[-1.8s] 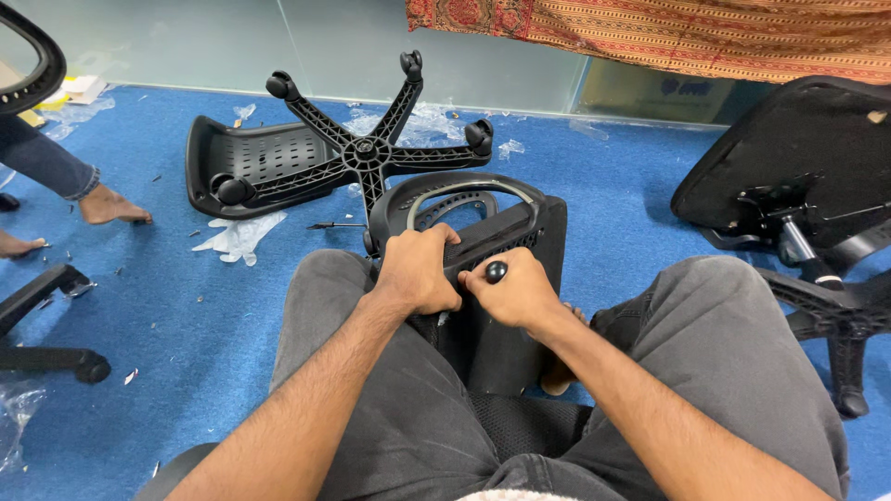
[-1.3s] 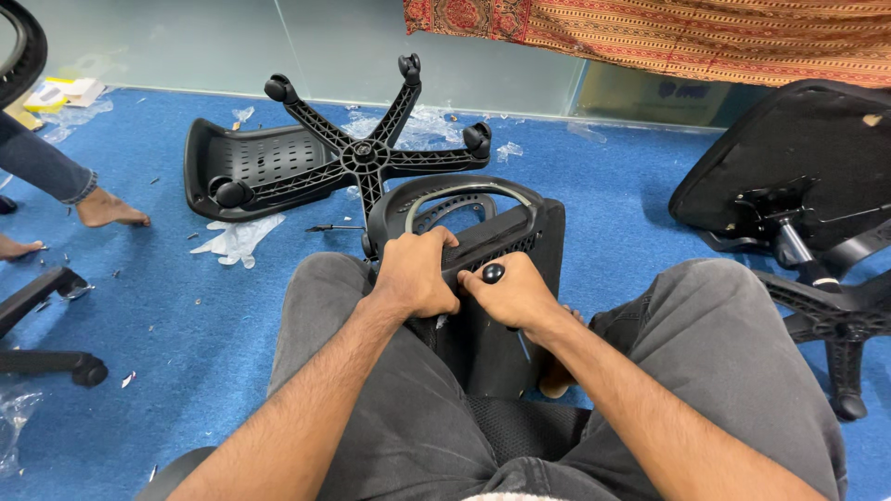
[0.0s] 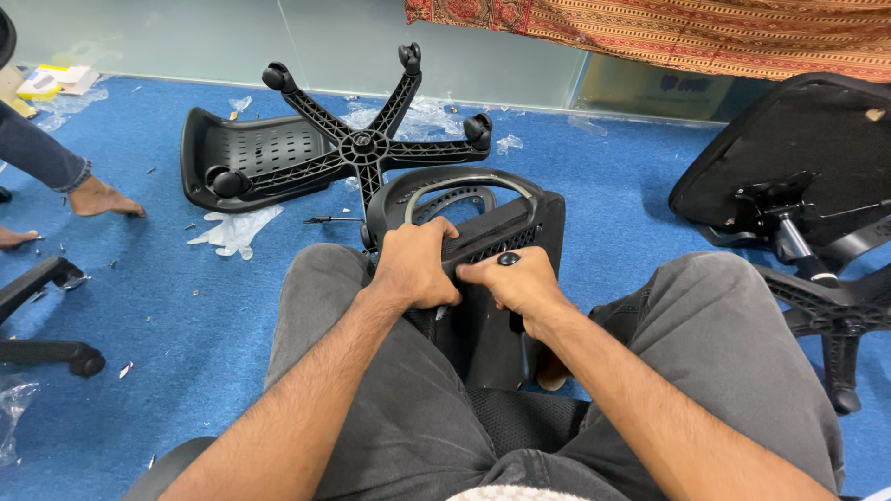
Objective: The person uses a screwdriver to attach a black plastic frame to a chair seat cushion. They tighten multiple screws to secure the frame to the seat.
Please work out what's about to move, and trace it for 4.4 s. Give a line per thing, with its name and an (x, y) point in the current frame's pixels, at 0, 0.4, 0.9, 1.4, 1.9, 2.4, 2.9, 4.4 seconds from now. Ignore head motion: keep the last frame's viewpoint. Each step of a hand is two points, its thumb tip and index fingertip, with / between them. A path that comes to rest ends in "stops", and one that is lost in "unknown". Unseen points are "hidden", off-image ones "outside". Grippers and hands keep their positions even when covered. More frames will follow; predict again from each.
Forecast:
black-handled screwdriver: (517, 317) (513, 318) (504, 316) (502, 315) (503, 320) (498, 264) (505, 312) (515, 311)
left hand: (453, 298)/(447, 236) (451, 298)/(447, 237) (450, 297)/(446, 236) (451, 293)/(446, 236) (451, 294)/(447, 234) (446, 289)/(447, 235) (448, 292)/(447, 235) (447, 228)/(439, 223)
right hand: (464, 273)/(468, 279) (464, 270)/(472, 283) (460, 271)/(464, 283) (456, 270)/(463, 285) (465, 261)/(472, 280) (464, 274)/(480, 283) (463, 264)/(472, 286) (476, 260)/(484, 279)

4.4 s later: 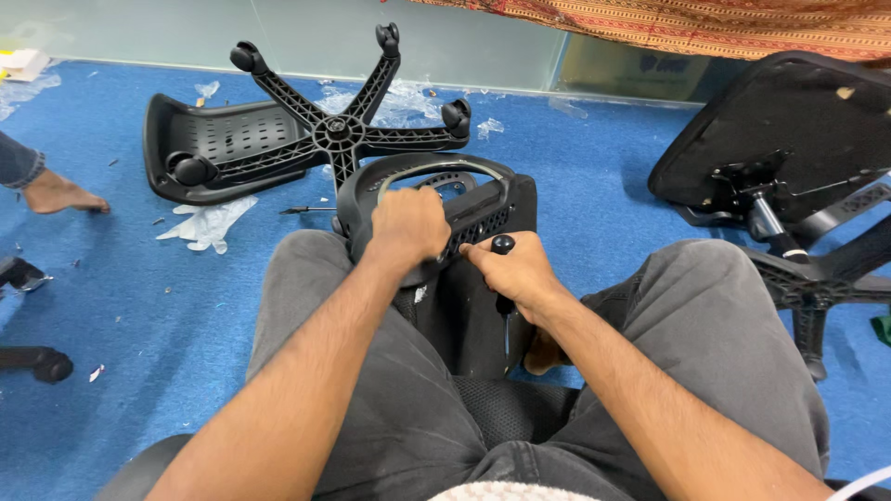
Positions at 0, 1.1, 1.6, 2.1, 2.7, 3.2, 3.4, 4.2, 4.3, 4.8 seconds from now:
black-handled screwdriver: (504, 301) (583, 304) (533, 259) (535, 264) (593, 265) (597, 251) (604, 239) (595, 260) (596, 260) (586, 264)
black seat cushion with armrest frames: (471, 264) (504, 283) (510, 296) (505, 304) (491, 295) (489, 289) (487, 284) stops
left hand: (433, 218)/(424, 213) (494, 219)/(485, 240) (484, 234)/(482, 226) (489, 253)/(473, 249) (528, 278)/(491, 261) (510, 272)/(480, 242) (523, 268)/(479, 232) (515, 262)/(474, 232) (515, 264)/(475, 229) (514, 262)/(473, 224)
right hand: (464, 249)/(472, 269) (528, 238)/(565, 269) (502, 308)/(503, 258) (496, 308)/(504, 253) (605, 225)/(606, 223) (611, 211)/(622, 248) (611, 237)/(633, 231) (616, 246)/(598, 267) (619, 245)/(601, 267) (595, 260)/(589, 266)

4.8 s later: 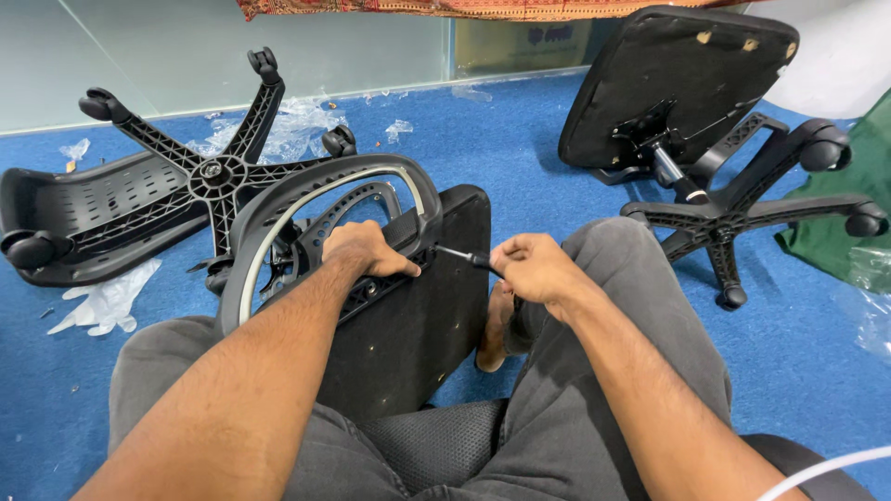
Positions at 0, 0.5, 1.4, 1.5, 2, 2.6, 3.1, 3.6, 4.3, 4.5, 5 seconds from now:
left hand: (417, 275)/(371, 243) (416, 273)/(372, 246) (416, 273)/(371, 247) (417, 273)/(372, 247) (424, 269)/(373, 243) (426, 247)/(386, 243) (426, 248)/(386, 242) stops
right hand: (492, 256)/(489, 263) (495, 258)/(505, 277) (506, 266)/(498, 286) (498, 253)/(505, 275) (501, 257)/(501, 256) (503, 235)/(514, 264) (506, 259)/(496, 278) (502, 255)/(497, 251) (515, 256)/(505, 268) (504, 248)/(512, 258) (509, 247)/(503, 271)

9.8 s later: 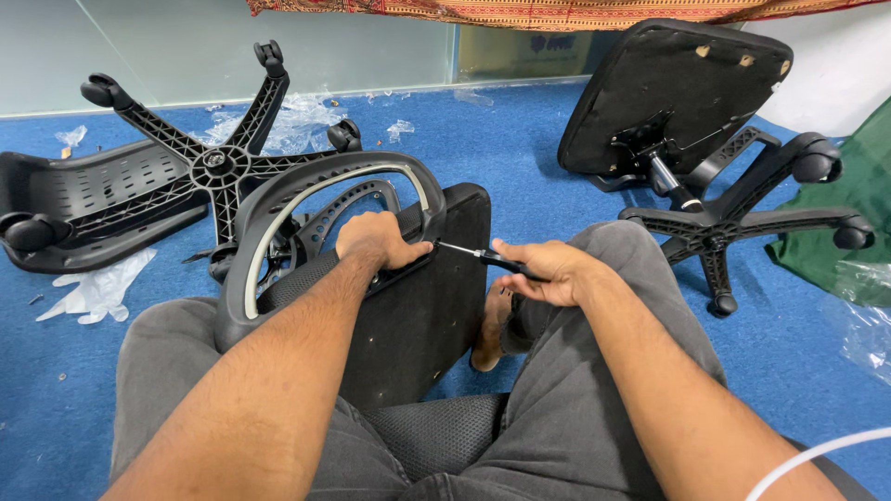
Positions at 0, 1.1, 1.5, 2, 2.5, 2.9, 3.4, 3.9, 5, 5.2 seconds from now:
black-handled screwdriver: (496, 259) (496, 262) (497, 257) (506, 239) (545, 191) (544, 189) (504, 232) (501, 256) (448, 303) (450, 299)
black seat cushion with armrest frames: (397, 292) (400, 293) (398, 291) (388, 292) (402, 281) (448, 245) (423, 282) (423, 272) (408, 280) (410, 276)
left hand: (430, 252)/(388, 245) (437, 260)/(398, 213) (432, 259)/(381, 231) (435, 265)/(384, 236) (452, 251)/(404, 212) (469, 233)/(407, 221) (429, 299)/(368, 269) (402, 244)/(383, 265) (386, 247)/(331, 260) (391, 247)/(333, 262)
right hand: (501, 246)/(506, 269) (500, 241)/(506, 278) (500, 242)/(506, 263) (524, 229)/(524, 256) (564, 192)/(557, 211) (566, 193)/(556, 210) (515, 226)/(521, 248) (516, 252)/(515, 259) (451, 299)/(452, 315) (458, 293)/(457, 310)

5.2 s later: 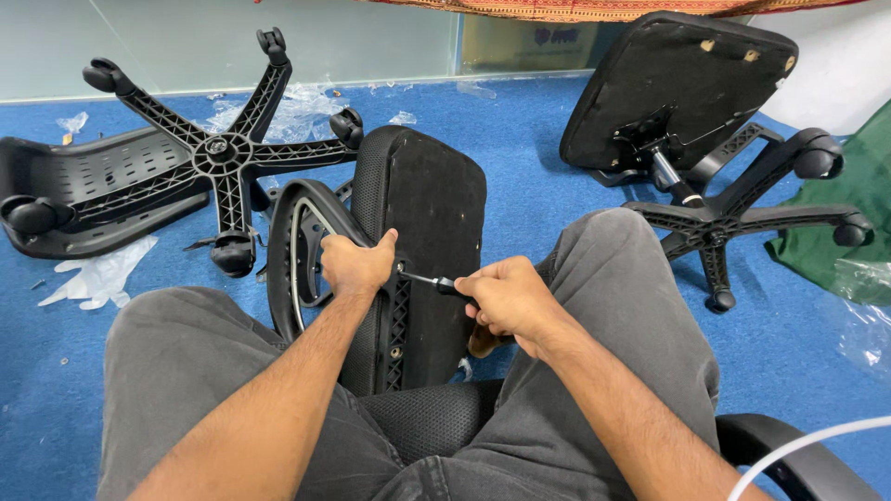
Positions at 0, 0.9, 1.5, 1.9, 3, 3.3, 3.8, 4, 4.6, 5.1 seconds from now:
black-handled screwdriver: (451, 285) (466, 290) (459, 278) (462, 274) (458, 290) (480, 249) (449, 253) (453, 272) (455, 268) (448, 267)
left hand: (392, 235)/(335, 249) (394, 239)/(341, 253) (390, 236)/(337, 252) (390, 237)/(336, 251) (389, 236)/(339, 251) (385, 241)/(353, 252) (389, 255)/(368, 252) (393, 257)/(385, 254) (410, 253)/(400, 253) (403, 252)/(396, 253)
right hand: (459, 280)/(458, 296) (487, 273)/(482, 314) (472, 272)/(477, 277) (466, 277)/(478, 259) (464, 275)/(463, 299) (492, 250)/(490, 259) (459, 253)/(450, 270) (456, 272)/(446, 287) (431, 297)/(447, 291) (427, 299)/(447, 289)

